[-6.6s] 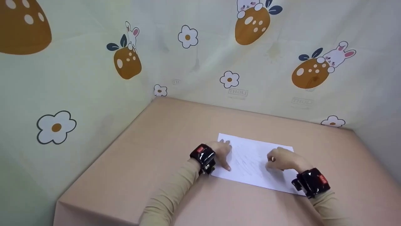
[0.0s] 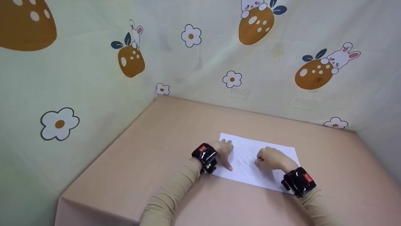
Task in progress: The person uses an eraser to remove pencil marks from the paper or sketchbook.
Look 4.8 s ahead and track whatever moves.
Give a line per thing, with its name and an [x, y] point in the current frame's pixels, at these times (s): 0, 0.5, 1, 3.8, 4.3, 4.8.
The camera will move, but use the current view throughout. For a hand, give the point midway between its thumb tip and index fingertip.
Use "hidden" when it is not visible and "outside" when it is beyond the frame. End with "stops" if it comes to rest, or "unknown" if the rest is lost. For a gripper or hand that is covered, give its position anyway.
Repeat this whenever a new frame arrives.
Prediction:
small white eraser: [258, 164] [261, 166] hidden [272, 180] [270, 177] [268, 174]

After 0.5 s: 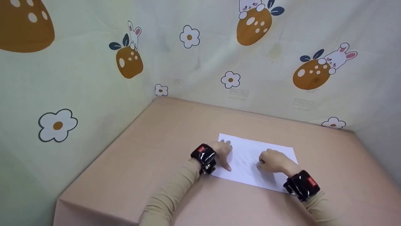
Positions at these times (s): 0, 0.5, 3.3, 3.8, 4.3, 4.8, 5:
small white eraser: [259, 166] hidden [271, 180] [269, 177] [267, 174] [250, 160] [252, 162]

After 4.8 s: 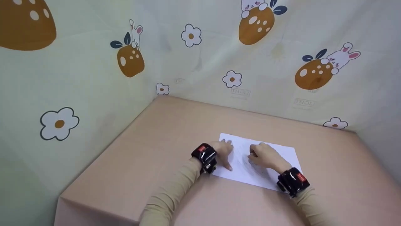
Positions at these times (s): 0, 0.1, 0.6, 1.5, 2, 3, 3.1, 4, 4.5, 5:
small white eraser: [251, 159] [253, 162] [254, 163] [257, 164] [260, 164] [253, 159] [255, 163] [258, 169] stops
right hand: [249, 159] [252, 162] [254, 163] [257, 163] [259, 164] [254, 162] [256, 164] [258, 167] stops

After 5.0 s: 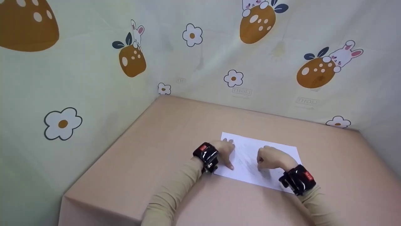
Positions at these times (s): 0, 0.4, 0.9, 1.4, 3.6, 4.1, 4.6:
small white eraser: [260, 168] [258, 166] [256, 162] [253, 161] [266, 175] [261, 172] [262, 173]
right hand: [260, 167] [258, 165] [256, 164] [255, 164] [264, 175] [261, 172] [264, 172]

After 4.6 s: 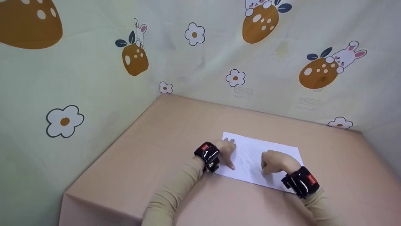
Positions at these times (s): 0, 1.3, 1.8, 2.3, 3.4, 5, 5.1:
small white eraser: [264, 173] [254, 155] [253, 156] [254, 165] [249, 161] [258, 169] [257, 169]
right hand: [265, 172] [252, 161] [250, 158] [254, 167] [254, 164] [258, 170] [257, 169]

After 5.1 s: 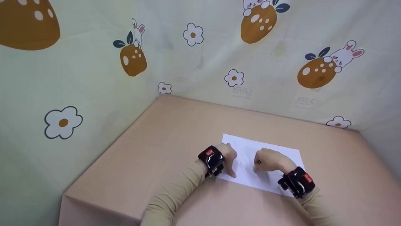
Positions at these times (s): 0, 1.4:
small white eraser: [256, 168] [247, 160]

